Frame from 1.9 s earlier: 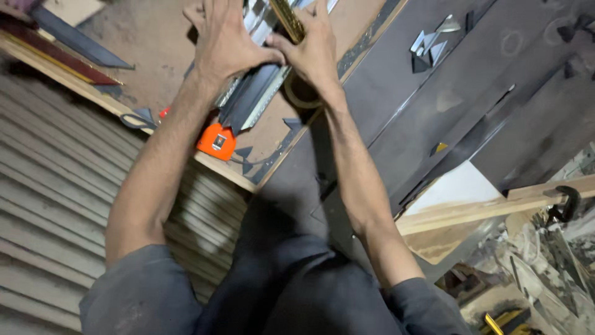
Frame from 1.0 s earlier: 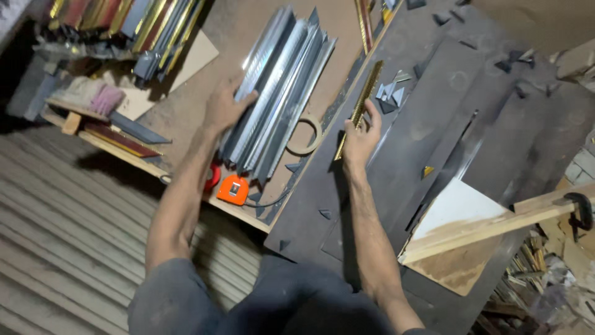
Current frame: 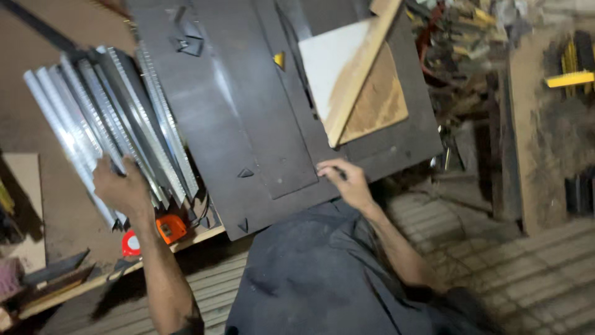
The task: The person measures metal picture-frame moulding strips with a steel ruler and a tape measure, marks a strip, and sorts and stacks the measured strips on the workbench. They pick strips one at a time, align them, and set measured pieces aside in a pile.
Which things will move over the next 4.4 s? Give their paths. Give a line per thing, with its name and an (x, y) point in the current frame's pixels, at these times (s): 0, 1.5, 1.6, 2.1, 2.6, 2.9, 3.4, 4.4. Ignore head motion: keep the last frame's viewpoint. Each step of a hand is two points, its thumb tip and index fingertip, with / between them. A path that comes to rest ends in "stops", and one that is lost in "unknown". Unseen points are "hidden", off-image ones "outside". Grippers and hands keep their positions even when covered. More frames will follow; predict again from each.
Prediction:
silver moulding strip with dark back: hidden (335, 95) (336, 97) (338, 95) (347, 87) (353, 81) (352, 90) (299, 39)
wooden mitre sled with diagonal fence: (355, 82) (355, 82) (355, 82) (352, 97) (352, 95) (352, 93) (359, 101) (326, 32)
left hand: (126, 158)/(106, 153) (315, 145)/(310, 140) (314, 143)/(308, 139) (313, 148)/(308, 141) (244, 180)/(239, 175) (200, 218)/(194, 211) (243, 198)/(233, 192) (246, 188)/(241, 191)
right hand: (323, 168)/(318, 164) (350, 105)/(339, 80) (352, 116)/(337, 88) (345, 112)/(332, 102) unknown

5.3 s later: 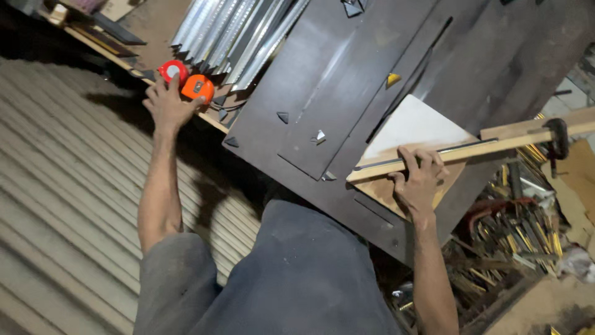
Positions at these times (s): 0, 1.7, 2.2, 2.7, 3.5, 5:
silver moulding strip with dark back: (423, 154) (415, 173) (422, 165) (421, 165) (338, 192) (318, 195)
red tape measure: (173, 72) (181, 87) hidden hidden (325, 168) (357, 201)
left hand: (205, 97)/(176, 66) (195, 81)/(184, 71) (274, 113)/(272, 104) (242, 128)/(243, 124) (332, 187)/(333, 182) (332, 193)/(333, 189)
right hand: (393, 172)/(401, 153) (401, 171)/(405, 165) (399, 169)/(397, 167) (409, 166)/(408, 158) (312, 194)/(319, 173) (338, 213)/(369, 192)

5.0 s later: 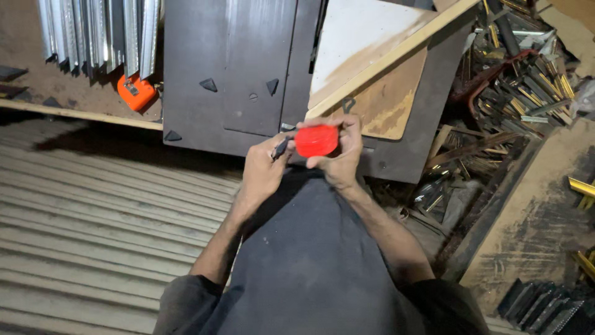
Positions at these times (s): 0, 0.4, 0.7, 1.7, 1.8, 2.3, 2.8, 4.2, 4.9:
silver moulding strip with dark back: (279, 150) (273, 144) (128, 119) (208, 125) (202, 126) (168, 134) (171, 142) (165, 140) (183, 123)
red tape measure: (316, 140) (305, 160) (333, 161) (349, 169) (345, 169) (375, 177) (383, 181) (375, 168) (388, 147)
left hand: (292, 141)/(294, 136) (293, 151)/(281, 151) (159, 106)/(161, 117) (89, 124)/(95, 99) (91, 130)/(76, 108) outside/(27, 118) (39, 128)/(45, 114) (13, 124)/(30, 129) (61, 102)/(68, 101)
right hand: (303, 161)/(329, 123) (295, 164)/(297, 144) (322, 165)/(324, 147) (322, 168)/(322, 159) (318, 167)/(319, 160) (344, 166)/(348, 158) (353, 153)/(357, 154) (346, 157)/(350, 148) (357, 145)/(359, 134)

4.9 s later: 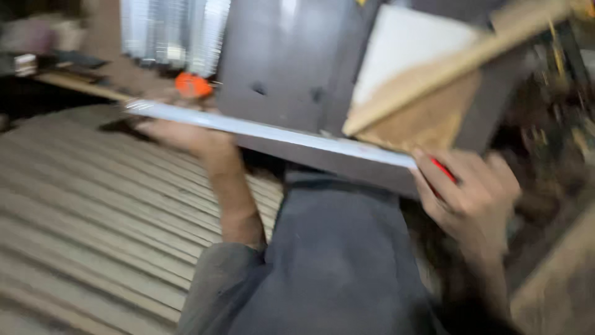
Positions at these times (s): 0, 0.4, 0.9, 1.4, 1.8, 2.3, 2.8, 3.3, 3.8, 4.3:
silver moulding strip with dark back: (246, 126) (269, 128) (233, 121) (403, 85) (398, 87) (396, 67) (411, 17) (421, 98) (215, 116) (351, 152)
wooden mitre sled with diagonal fence: (418, 84) (418, 84) (418, 84) (418, 84) (411, 92) (414, 69) (439, 26) (419, 69) stops
red tape measure: (443, 170) (424, 149) (389, 164) (392, 168) (392, 168) (392, 168) (392, 168) (392, 168) (384, 168) (393, 156)
left hand: (154, 99)/(158, 98) (181, 61)/(199, 53) (181, 106)/(163, 96) (341, 109)/(338, 103) (347, 120)/(348, 110) (320, 105)/(320, 101) (293, 107)/(292, 101) (319, 119)/(307, 95) (207, 115)/(222, 102) (366, 158)/(365, 148)
right hand: (417, 165)/(421, 155) (400, 148)/(408, 123) (368, 182)/(375, 143) (412, 83)/(411, 80) (395, 121)/(392, 89) (409, 81)/(400, 66) (422, 35)/(411, 17) (384, 107)/(388, 90) (384, 184)/(371, 157) (374, 153)/(389, 138)

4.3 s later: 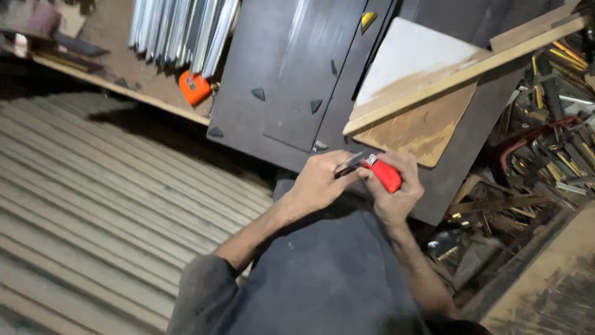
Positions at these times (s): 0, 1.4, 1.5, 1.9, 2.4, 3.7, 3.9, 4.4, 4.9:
silver moulding strip with dark back: (346, 167) (269, 124) (263, 124) (276, 128) (271, 132) (231, 146) stops
red tape measure: (385, 175) (373, 196) (374, 194) (371, 204) (363, 206) (446, 225) (445, 224) (446, 221) (445, 218)
left hand: (360, 175)/(360, 165) (185, 92)/(190, 69) (183, 91)/(179, 65) (187, 104)/(203, 88) (213, 105)/(207, 82) (143, 113)/(141, 107) (141, 112)/(139, 106) (141, 113)/(140, 108) (157, 114)/(154, 112)
right hand: (367, 171)/(383, 157) (351, 181)/(356, 171) (354, 180)/(358, 168) (350, 186)/(355, 176) (341, 189)/(346, 180) (408, 205)/(425, 197) (407, 203)/(423, 195) (406, 200)/(420, 193) (408, 197)/(423, 194)

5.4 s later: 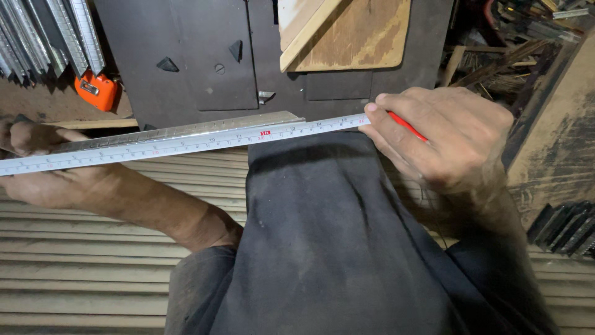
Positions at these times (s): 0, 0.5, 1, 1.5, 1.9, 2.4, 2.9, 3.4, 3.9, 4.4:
silver moulding strip with dark back: (158, 135) (158, 135) (157, 135) (148, 112) (178, 106) (226, 128) outside (317, 3) outside (254, 24)
wooden mitre sled with diagonal fence: (344, 19) (344, 19) (344, 19) (344, 19) (344, 19) (344, 19) (344, 19) (343, 10) outside outside
red tape measure: (407, 127) (406, 127) (406, 127) (394, 157) (372, 136) (354, 122) (337, 109) stops
left hand: (24, 147)/(36, 140) (12, 142)/(31, 131) (19, 149)/(34, 135) (16, 138)/(59, 101) (38, 109)/(77, 96) (163, 146)/(174, 114) (282, 49)/(279, 41) (284, 50)/(279, 42) (221, 66)/(217, 59) (212, 83)/(210, 74)
right hand: (359, 118)/(372, 110) (360, 118)/(374, 111) (358, 117)/(372, 110) (358, 149)/(365, 134) (341, 137)/(354, 115) (308, 137)/(311, 106) (329, 1)/outside (329, 34)/(310, 10) outside unknown

